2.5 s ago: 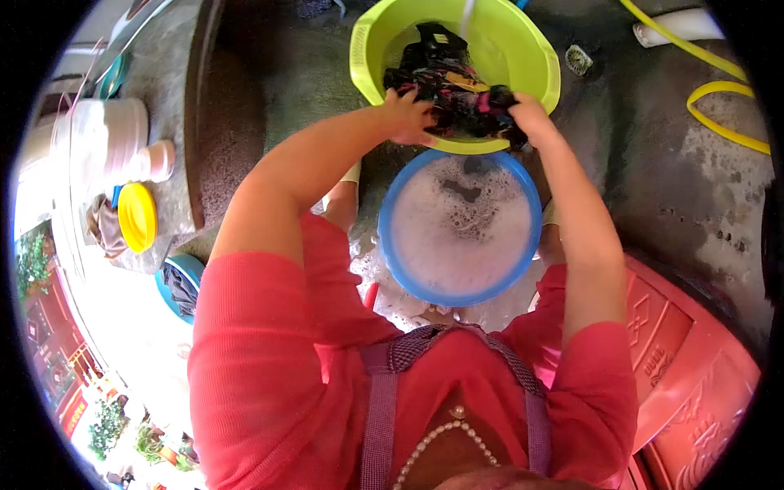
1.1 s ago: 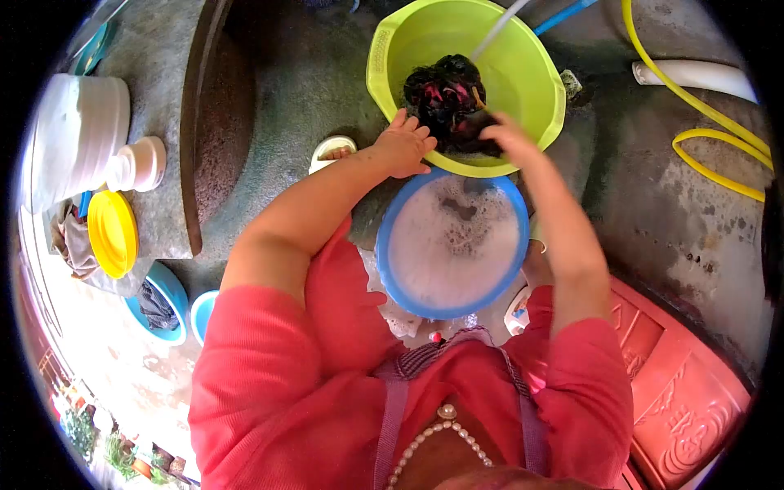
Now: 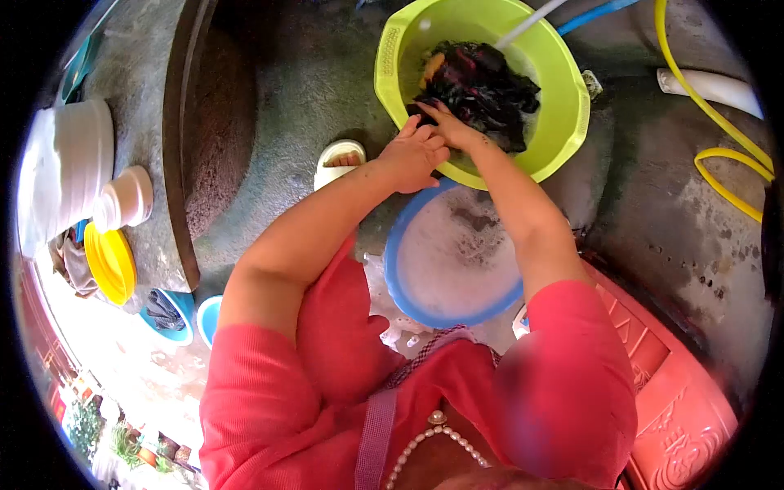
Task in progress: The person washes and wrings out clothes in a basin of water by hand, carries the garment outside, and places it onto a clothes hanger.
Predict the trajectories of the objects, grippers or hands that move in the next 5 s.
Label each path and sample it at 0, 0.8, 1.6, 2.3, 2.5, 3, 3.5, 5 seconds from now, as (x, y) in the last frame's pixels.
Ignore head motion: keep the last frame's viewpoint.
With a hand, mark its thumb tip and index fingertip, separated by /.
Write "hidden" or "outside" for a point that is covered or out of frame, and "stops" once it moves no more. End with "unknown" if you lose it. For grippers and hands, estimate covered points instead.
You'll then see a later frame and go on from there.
black floral garment: (480, 93) (482, 94) (559, 100) (497, 83) (482, 96) (478, 120) (639, 128) (471, 104)
right hand: (423, 132)/(421, 106) (459, 155)/(460, 154) (664, 81)/(669, 56) (444, 73)/(442, 68) (426, 116)/(421, 109) (554, 162)/(546, 142) unknown

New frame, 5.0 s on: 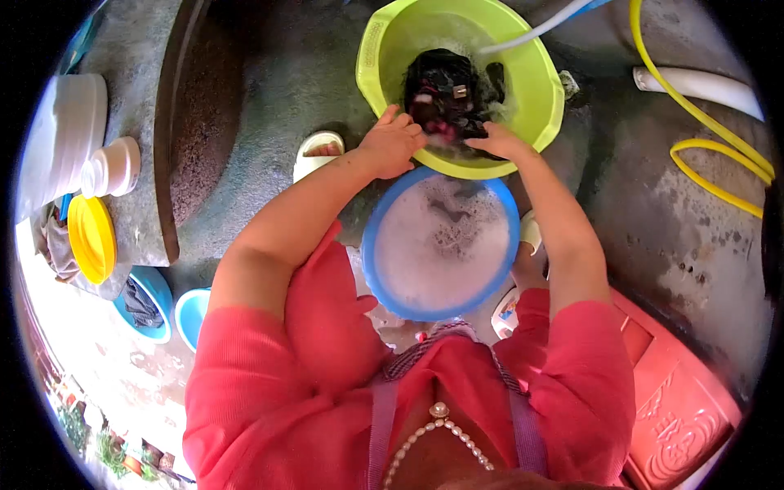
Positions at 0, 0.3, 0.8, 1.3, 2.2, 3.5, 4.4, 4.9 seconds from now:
black floral garment: (448, 98) (564, 120) (519, 70) (446, 84) (561, 151) (632, 187) (643, 248) (629, 247)
left hand: (408, 167)/(421, 142) (408, 168)/(420, 141) (408, 167)/(420, 144) (406, 166)/(420, 142) (428, 167)/(435, 118) (627, 209)/(618, 158) (634, 223)/(644, 219) (636, 256)/(629, 217)
right hand: (475, 144)/(479, 129) (691, 128)/(686, 108) (629, 46)/(616, 6) (423, 113)/(413, 107) (691, 158)/(686, 154) (656, 195)/(676, 187) (657, 276)/(662, 246) (652, 260)/(641, 222)

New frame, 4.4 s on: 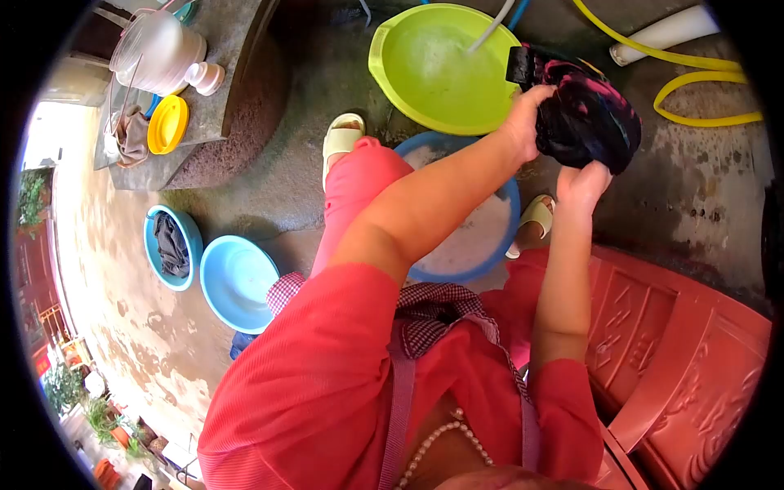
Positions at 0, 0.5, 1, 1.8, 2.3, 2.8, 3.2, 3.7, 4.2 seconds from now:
black floral garment: (581, 113) (570, 119) (575, 125) (533, 91) (638, 150) (628, 157) (629, 163) stops
lime green plastic basin: (448, 69) (448, 69) (448, 69) (448, 69) (453, 71) (439, 75) (428, 73) (469, 62) (458, 56)
left hand: (549, 82)/(571, 90) (563, 106)/(553, 89) (576, 127)/(568, 99) (511, 65)/(511, 67) (412, 101)/(415, 106) (443, 23)/(438, 29) (446, 13)/(439, 21) (540, 36)/(526, 43) (520, 39)/(503, 41)
right hand: (609, 134)/(610, 117) (607, 134)/(581, 104) (579, 121)/(553, 96) (584, 115)/(545, 84) (666, 182)/(660, 166) (657, 187)/(653, 169) unknown

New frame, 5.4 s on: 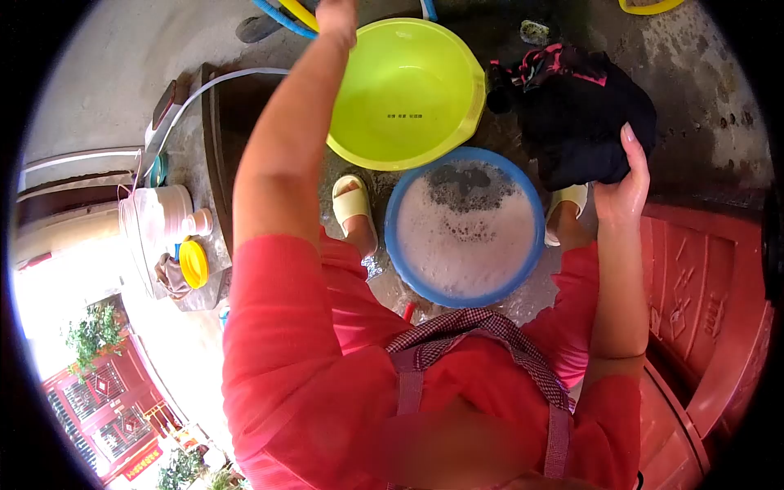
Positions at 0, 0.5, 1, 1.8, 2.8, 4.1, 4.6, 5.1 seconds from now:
black floral garment: (578, 113) (581, 110) (584, 107) (409, 99) (394, 119) (356, 134) (402, 118) (368, 138)
light grey water hose: (424, 9) (382, 29) (313, 72) hidden (344, 85) stops

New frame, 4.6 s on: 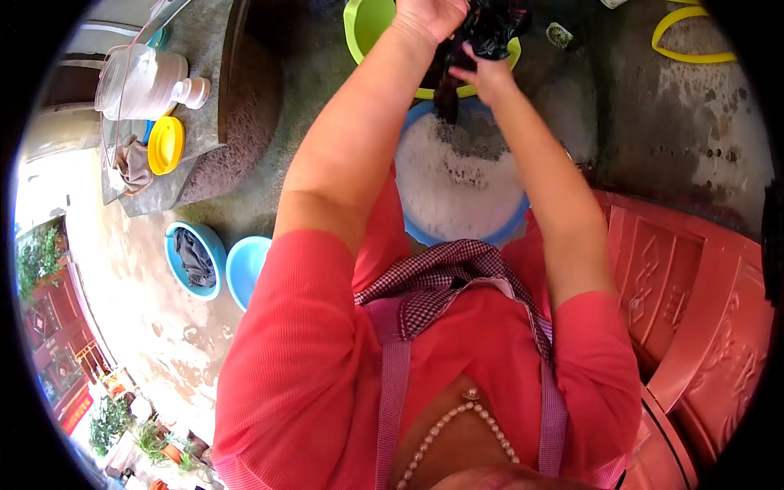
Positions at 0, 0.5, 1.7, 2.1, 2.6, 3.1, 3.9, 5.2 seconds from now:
black floral garment: (480, 37) (426, 48) (442, 31) (438, 45) (432, 44) (463, 45) (463, 42) (470, 44)
left hand: outside outside/(426, 20) outside outside outside outside outside (462, 8)/(456, 16)
right hand: (464, 43)/(471, 35) (450, 46)/(444, 36) (474, 48)/(500, 10) (500, 68)/(513, 54) (475, 56)/(478, 54) (541, 23)/(543, 25) (525, 31)/(520, 22) (558, 23)/(546, 11)

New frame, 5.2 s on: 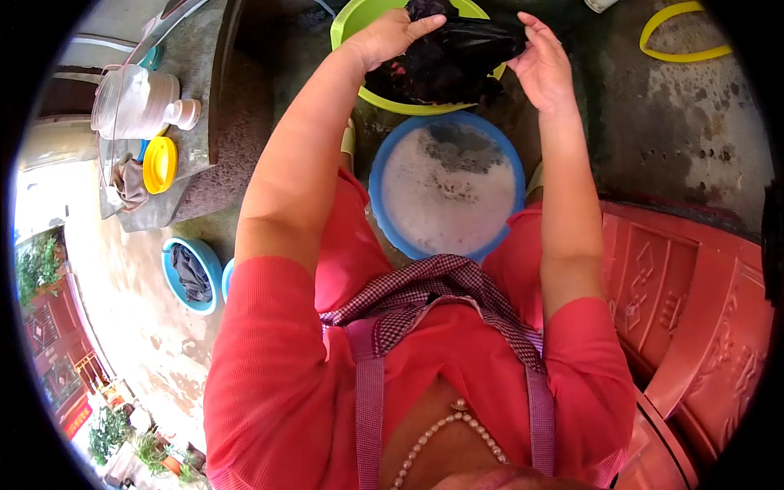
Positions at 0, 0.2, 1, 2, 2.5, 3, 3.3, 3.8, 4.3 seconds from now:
black floral garment: (446, 59) (448, 56) (433, 64) (419, 57) (437, 66) (456, 88) (460, 77) (425, 58) (455, 66)
left hand: (436, 24)/(432, 31) (410, 31)/(400, 25) outside/(447, 4) outside (443, 59)/(438, 51) (458, 69)/(462, 46) (420, 28)/(419, 28) (478, 28)/(501, 41) (513, 51)/(517, 51)
right hand: (534, 32)/(521, 19) (552, 36)/(539, 20) (437, 72)/(442, 43) (532, 46)/(529, 32) (518, 65)/(516, 52) (468, 89)/(479, 60) (504, 57)/(500, 51) (462, 64)/(481, 62) (527, 37)/(502, 30)

